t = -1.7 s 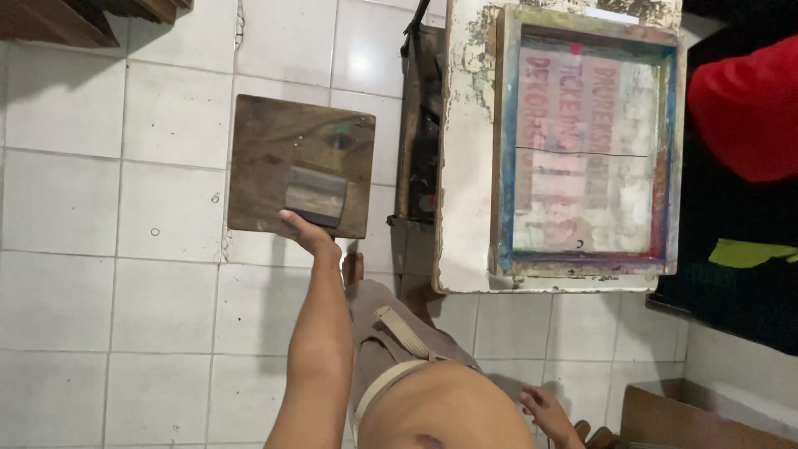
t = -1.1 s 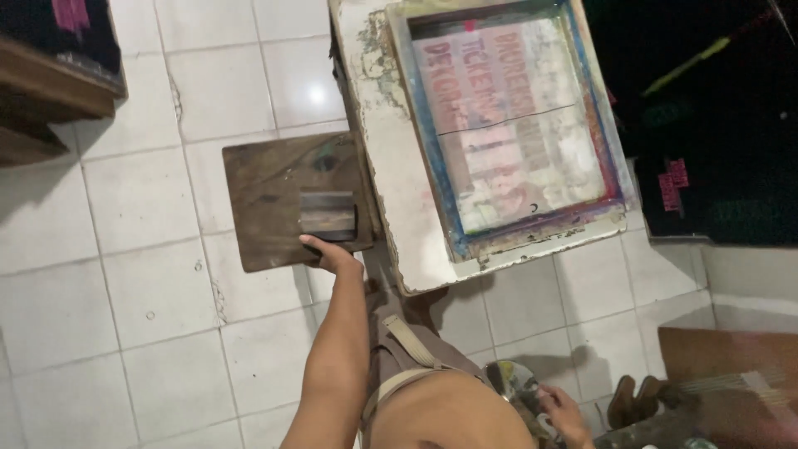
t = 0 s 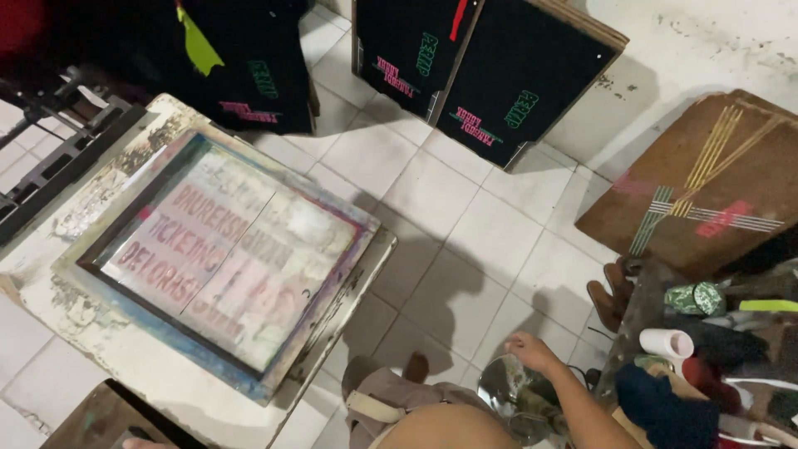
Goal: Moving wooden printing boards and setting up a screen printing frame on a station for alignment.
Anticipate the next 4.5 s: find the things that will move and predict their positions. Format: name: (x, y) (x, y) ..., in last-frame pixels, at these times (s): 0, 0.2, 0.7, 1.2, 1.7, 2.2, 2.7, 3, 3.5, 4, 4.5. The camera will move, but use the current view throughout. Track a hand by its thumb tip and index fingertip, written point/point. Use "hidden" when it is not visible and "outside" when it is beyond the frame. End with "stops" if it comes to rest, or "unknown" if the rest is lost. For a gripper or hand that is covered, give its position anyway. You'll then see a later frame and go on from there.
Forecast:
brown wooden stool: (108, 402) (114, 383) hidden hidden hidden hidden hidden hidden hidden hidden hidden
stack of wooden printing boards with red ties: (468, 69) (468, 69) (468, 69) (468, 69) (456, 69) (450, 92) (450, 84) (442, 80) (422, 90) (406, 119) (384, 149)
right hand: (504, 343)/(505, 340) (496, 297)/(494, 293) (546, 242)/(545, 247) (567, 76)/(573, 75) (559, 29)/(581, 25) (555, 51)/(573, 49) (563, 46)/(576, 31) (581, 60)/(588, 47) (587, 86)/(587, 77) (550, 133)/(546, 132) (501, 222)/(497, 218)

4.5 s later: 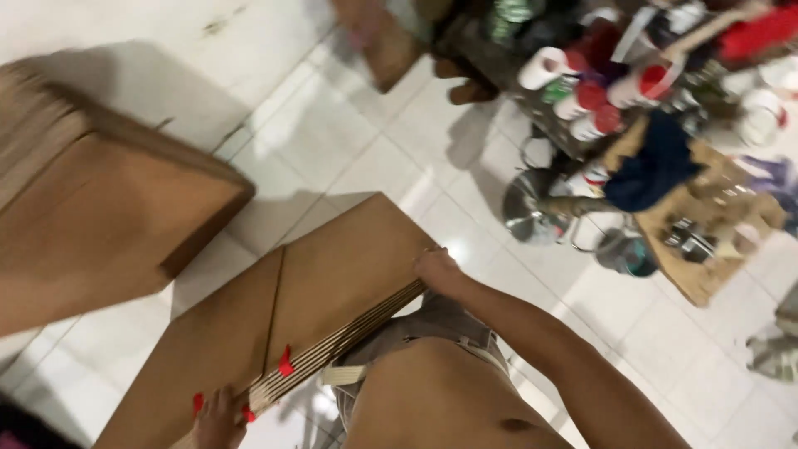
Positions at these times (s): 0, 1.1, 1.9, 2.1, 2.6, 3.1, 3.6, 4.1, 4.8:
stack of wooden printing boards with red ties: (274, 331) (438, 317) (565, 336) (607, 352) (681, 362) (766, 354) outside outside outside
left hand: (243, 413)/(243, 384) (466, 380)/(466, 366) (641, 399)/(634, 365) (686, 425)/(681, 389) (791, 433)/(781, 402) outside outside outside outside
right hand: (429, 267)/(424, 270) (661, 371)/(648, 349) outside outside outside outside outside outside outside

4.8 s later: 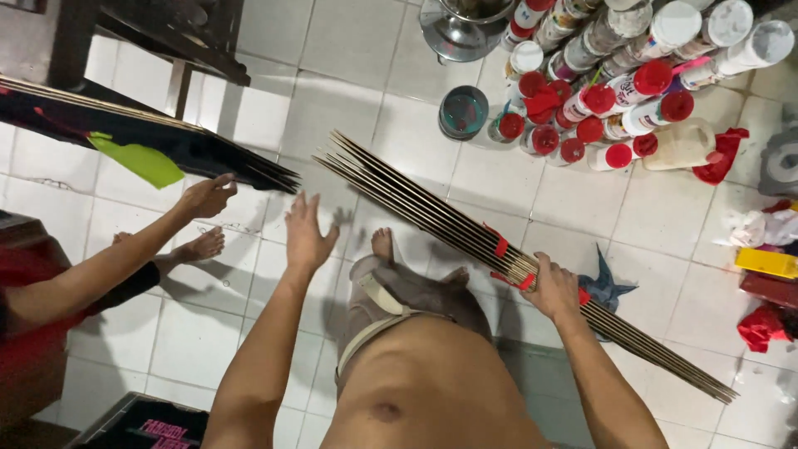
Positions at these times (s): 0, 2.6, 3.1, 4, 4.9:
stack of wooden printing boards with red ties: (517, 266) (358, 330) (285, 313) (81, 247) outside
left hand: (339, 231)/(319, 197) (136, 300)/(138, 306) (102, 282)/(123, 276) outside outside
right hand: (523, 294)/(536, 257) (430, 387)/(436, 351) (297, 374)/(306, 332) (73, 293)/(90, 263) outside

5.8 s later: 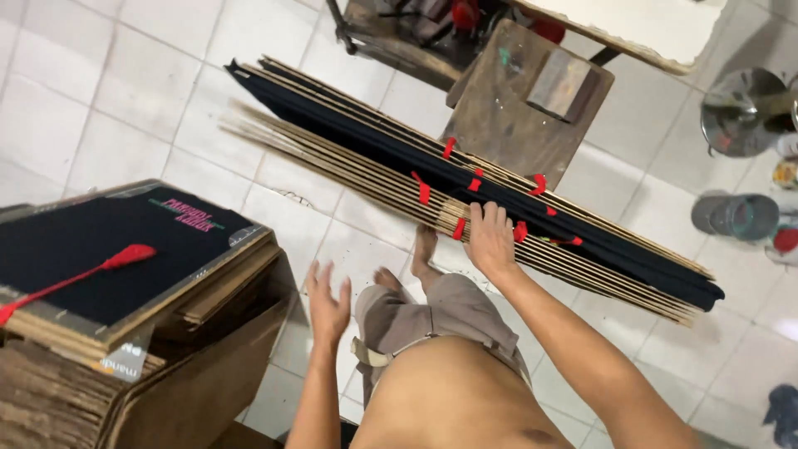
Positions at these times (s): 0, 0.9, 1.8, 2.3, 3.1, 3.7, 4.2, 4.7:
stack of wooden printing boards with red ties: (455, 222) (474, 209) stops
left hand: (346, 280)/(330, 264) (447, 399)/(433, 389) (612, 313)/(594, 321) (699, 270)/(682, 286) (477, 240)/(451, 233) (495, 237)/(514, 259) (512, 247)/(519, 253) (493, 250)/(478, 248)
right hand: (469, 247)/(475, 206) (580, 370)/(572, 356) outside outside (749, 39)/(749, 41) (718, 17)/(706, 15) (678, 75)/(657, 74) (673, 70)/(653, 67)

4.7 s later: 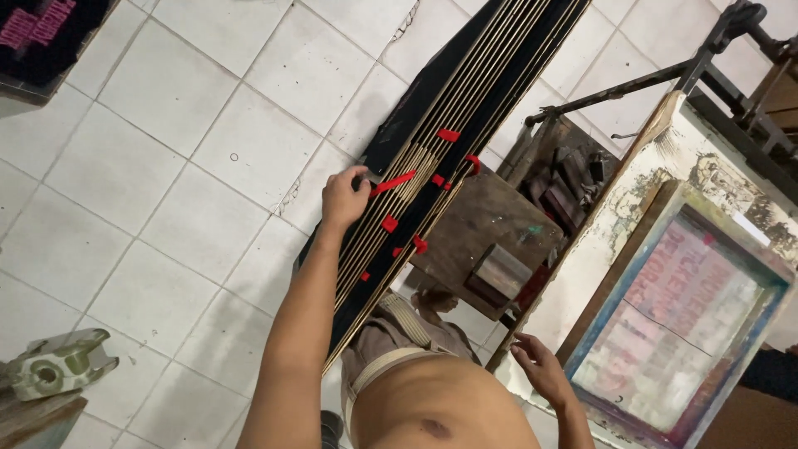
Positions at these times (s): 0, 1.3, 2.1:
wooden board with black printed shirt: hidden (380, 120) (416, 210)
left hand: (366, 181)/(366, 169) (374, 121)/(374, 103) (432, 206)/(412, 211)
right hand: (514, 346)/(513, 336) (407, 180)/(402, 157) (539, 372)/(530, 354)

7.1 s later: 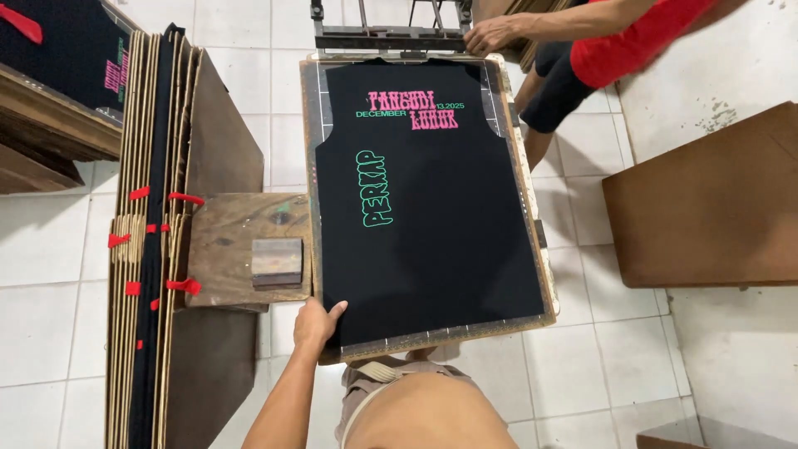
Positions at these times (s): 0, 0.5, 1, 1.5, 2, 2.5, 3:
wooden board with black printed shirt: (424, 206) (428, 210) (437, 273) stops
screen printing frame: hidden hidden (741, 255) (488, 165) (370, 175) (370, 165) (358, 163)
left hand: (344, 304)/(319, 311) (342, 305)/(316, 312) (565, 261)/(532, 202) (364, 248)/(350, 274) (292, 223)/(285, 236) (290, 221)/(281, 237) (283, 217)/(274, 233)

